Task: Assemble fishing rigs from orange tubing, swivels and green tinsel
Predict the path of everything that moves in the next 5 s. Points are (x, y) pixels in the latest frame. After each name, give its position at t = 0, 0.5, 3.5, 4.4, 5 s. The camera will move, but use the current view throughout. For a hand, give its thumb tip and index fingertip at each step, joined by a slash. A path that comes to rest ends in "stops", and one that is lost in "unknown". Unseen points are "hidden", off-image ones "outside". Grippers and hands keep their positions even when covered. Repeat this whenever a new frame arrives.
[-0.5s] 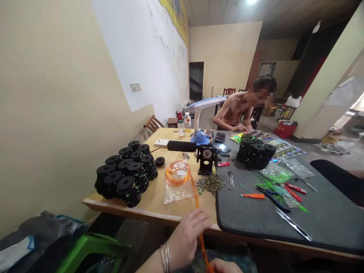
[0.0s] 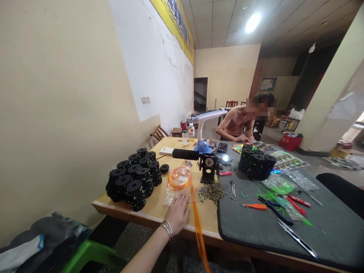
clear plastic tubing bag: (178, 187) (177, 184) (179, 172) stops
left hand: (188, 208)/(190, 197) (182, 206)/(183, 199) (186, 187)/(187, 182) (202, 238)/(205, 239) (191, 241)/(199, 250)

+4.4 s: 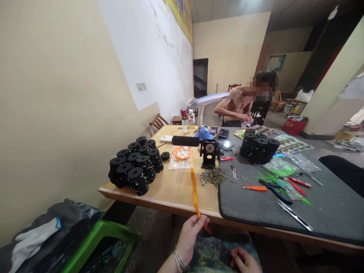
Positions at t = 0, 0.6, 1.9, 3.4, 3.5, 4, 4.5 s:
bundle of orange tubing: (195, 188) (194, 191) (194, 183) (194, 179) stops
left hand: (204, 217)/(207, 218) (194, 220)/(202, 227) (193, 216)/(193, 216) (193, 202)/(193, 210) (193, 202)/(194, 210) (194, 204)/(195, 211) (197, 206)/(196, 209)

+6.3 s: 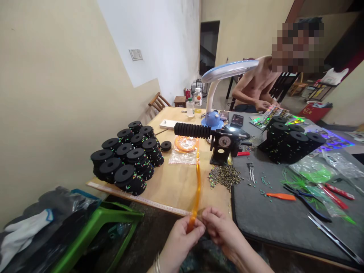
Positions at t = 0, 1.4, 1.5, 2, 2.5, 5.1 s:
left hand: (207, 226)/(201, 232) (209, 232)/(202, 234) (209, 232)/(201, 235) (210, 232)/(202, 236) (208, 233)/(201, 239) (191, 230)/(190, 225)
right hand: (201, 211)/(206, 218) (202, 212)/(204, 217) (202, 212)/(204, 217) (199, 215)/(202, 225) (204, 218)/(207, 220) outside

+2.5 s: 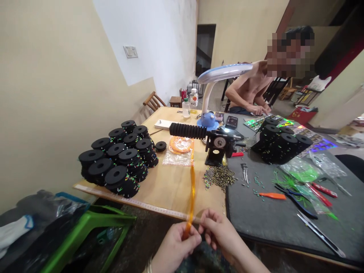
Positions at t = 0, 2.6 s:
left hand: (203, 235)/(195, 240) (186, 232)/(184, 227)
right hand: (199, 219)/(202, 221) outside

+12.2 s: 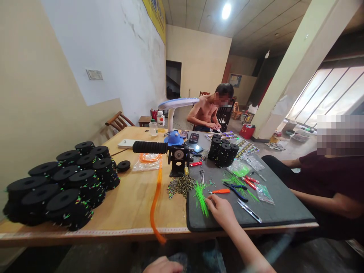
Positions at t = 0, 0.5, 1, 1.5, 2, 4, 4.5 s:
single green tinsel strand: hidden (213, 202) (214, 204) (211, 221) (207, 221) hidden hidden
right hand: (207, 199)/(207, 203) (218, 210)/(216, 207) (221, 206)/(214, 208) (215, 219)/(206, 220) (214, 218)/(204, 219) (250, 180)/(252, 182) (247, 180)/(249, 181)

